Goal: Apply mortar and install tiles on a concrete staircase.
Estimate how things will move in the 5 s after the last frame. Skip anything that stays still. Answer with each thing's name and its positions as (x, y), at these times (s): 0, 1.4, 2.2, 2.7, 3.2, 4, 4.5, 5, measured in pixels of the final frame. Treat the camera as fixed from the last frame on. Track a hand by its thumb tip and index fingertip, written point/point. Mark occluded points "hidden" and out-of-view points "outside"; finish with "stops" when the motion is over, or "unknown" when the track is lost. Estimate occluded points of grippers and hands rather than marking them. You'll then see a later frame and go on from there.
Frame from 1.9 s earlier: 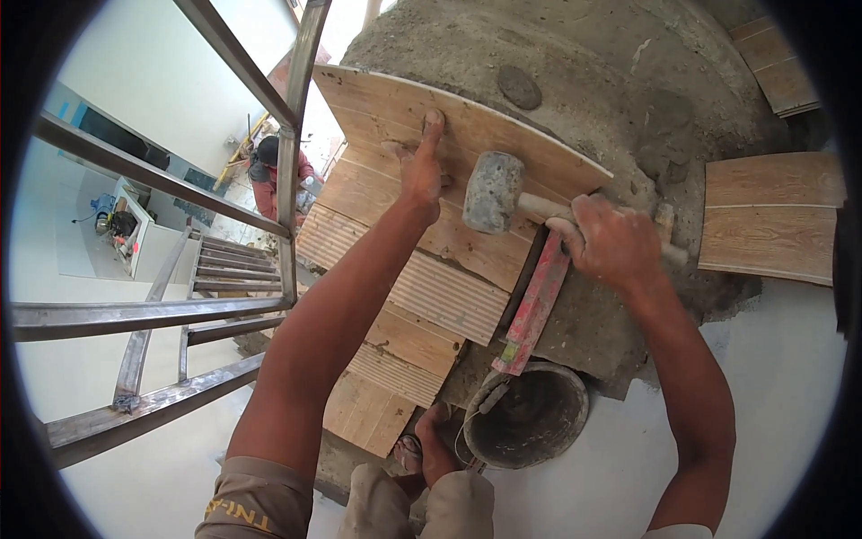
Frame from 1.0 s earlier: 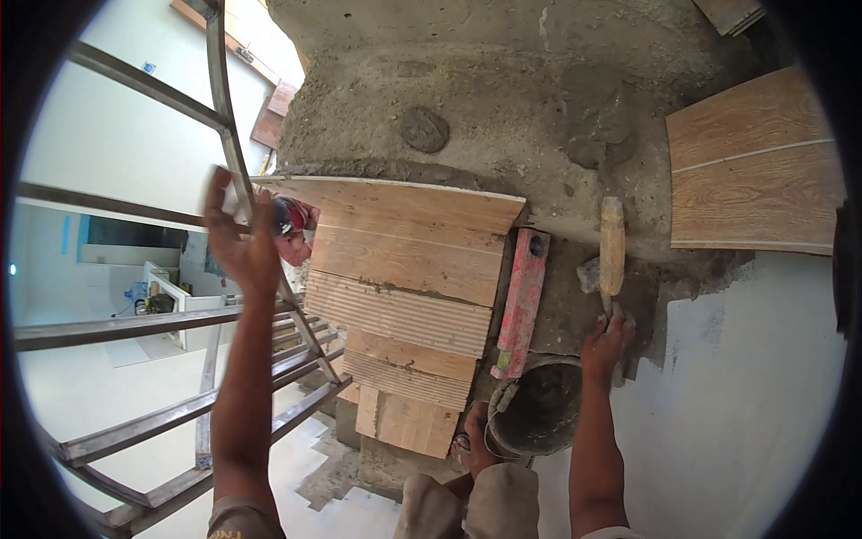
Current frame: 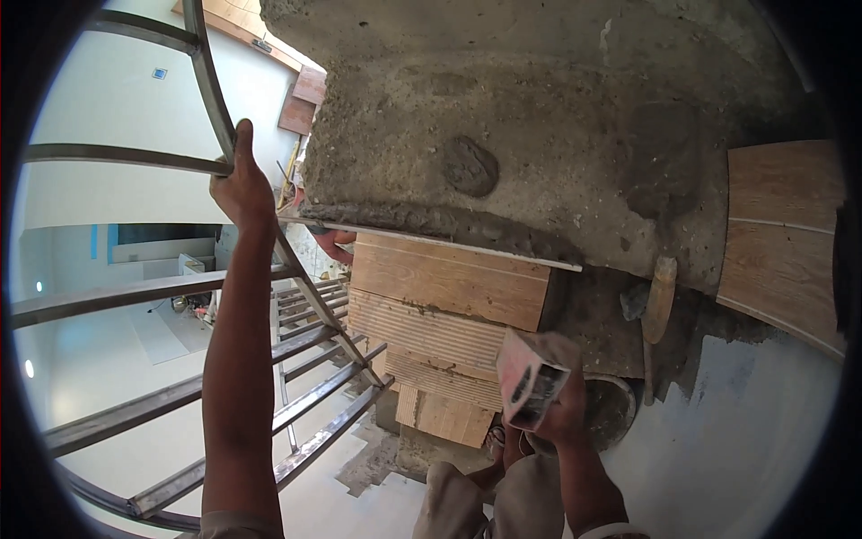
rubber mallet with wooden handle: (644, 333) (644, 333) (644, 333) (649, 321) (419, 316) (422, 293) (423, 274) (445, 280)
red spirit level: (529, 377) (447, 293) (599, 353) (539, 384) stops
left hand: (246, 124)/(246, 142) (233, 120)/(233, 155) (234, 132)/(226, 147) (341, 227)/(326, 218) (322, 197)/(344, 202) (317, 200)/(344, 203) (316, 200)/(339, 207) (315, 200)/(336, 205)
right hand: (513, 388)/(541, 343) (463, 303)/(492, 275) (588, 362)/(606, 344) (643, 350)/(658, 344) (451, 327)/(457, 307) (447, 294)/(457, 282) (448, 289)/(460, 279) (473, 297)/(486, 290)

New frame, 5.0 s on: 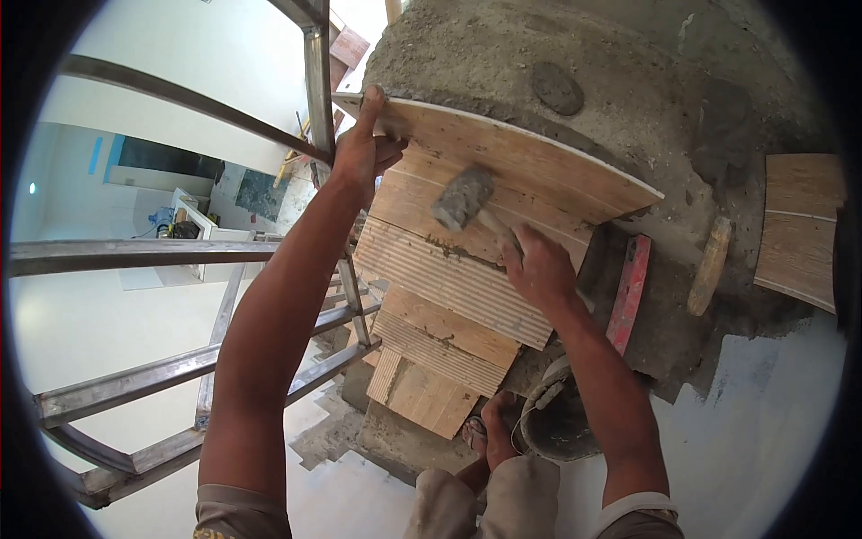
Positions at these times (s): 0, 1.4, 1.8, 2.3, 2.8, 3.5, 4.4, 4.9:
rubber mallet with wooden handle: (486, 217) (678, 330) (678, 330) (678, 330) (678, 330) (678, 330) (678, 330) (676, 323)
red spirit level: (626, 302) (617, 312) (587, 232) (562, 222) (542, 213) (527, 212) (633, 307) (628, 309)
left hand: (372, 91)/(376, 123) (337, 31)/(324, 55) (325, 39)/(311, 59) (313, 36)/(299, 58) (308, 31)/(295, 54) (308, 29)/(291, 54) (324, 34)/(302, 55) (386, 75)/(340, 24)
right hand: (508, 245)/(520, 243) (557, 351)/(579, 351) (545, 232)/(565, 244) (548, 207)/(573, 217) (529, 201)/(570, 214) (527, 201)/(570, 208) (605, 340)/(627, 330) (661, 355)/(674, 355)

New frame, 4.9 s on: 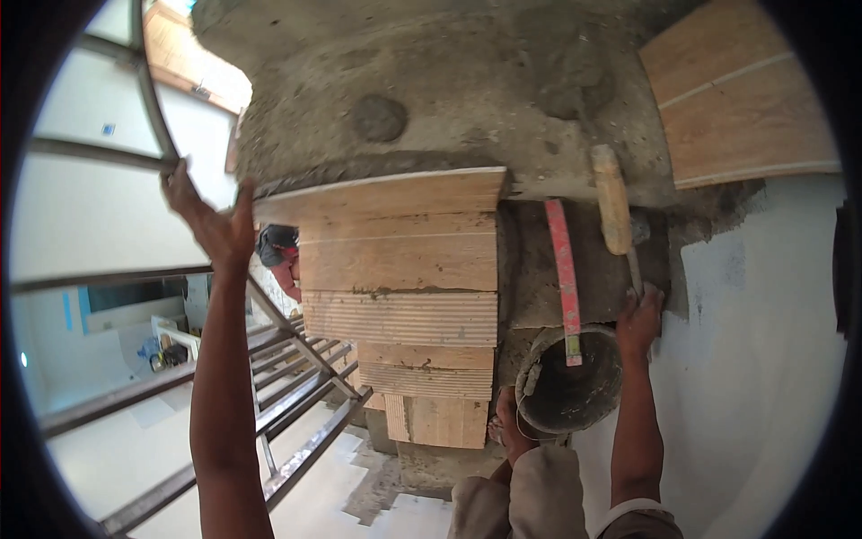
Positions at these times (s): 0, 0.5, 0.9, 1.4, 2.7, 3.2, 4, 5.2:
rubber mallet with wooden handle: (632, 259) (410, 304) (333, 284) (326, 284) (301, 266) (310, 265) (580, 291) (612, 266)
red spirit level: (564, 280) (564, 280) (564, 280) (564, 280) (564, 280) (564, 280) (564, 280) (367, 305)
left hand: (247, 179)/(192, 158) (225, 167)/(190, 188) (236, 175)/(202, 192) (237, 180)/(203, 192) (235, 172)/(203, 192) (229, 169)/(199, 190) (226, 173)/(193, 197) (222, 182)/(191, 196)
right hand: (631, 295)/(645, 288) (452, 326)/(456, 305) (365, 287)/(371, 272) (354, 283)/(364, 269) (333, 275)/(342, 256) (350, 261)/(355, 248) (588, 326)/(595, 318) (373, 307)/(398, 287)

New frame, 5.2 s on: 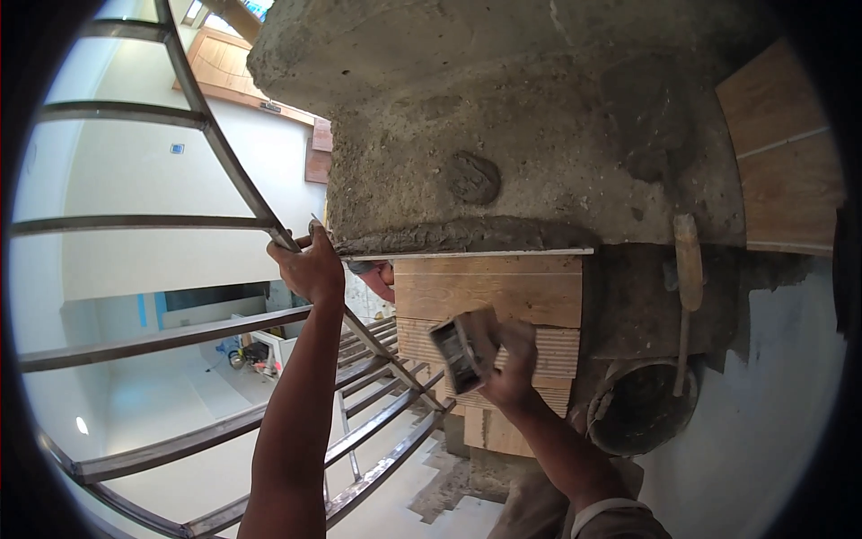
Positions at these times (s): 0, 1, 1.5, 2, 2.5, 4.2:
red spirit level: (466, 349) (410, 299) (407, 299) (403, 304) (403, 310) (396, 236)
left hand: (317, 224)/(287, 237) (306, 224)/(282, 236) (306, 225)/(279, 236) (306, 226)/(278, 236) (305, 227)/(278, 237) (283, 208)/(254, 231)
right hand: (470, 348)/(495, 334) (446, 281)/(470, 268) (439, 277)/(472, 261) (441, 274)/(474, 254) (440, 292)/(496, 260) outside

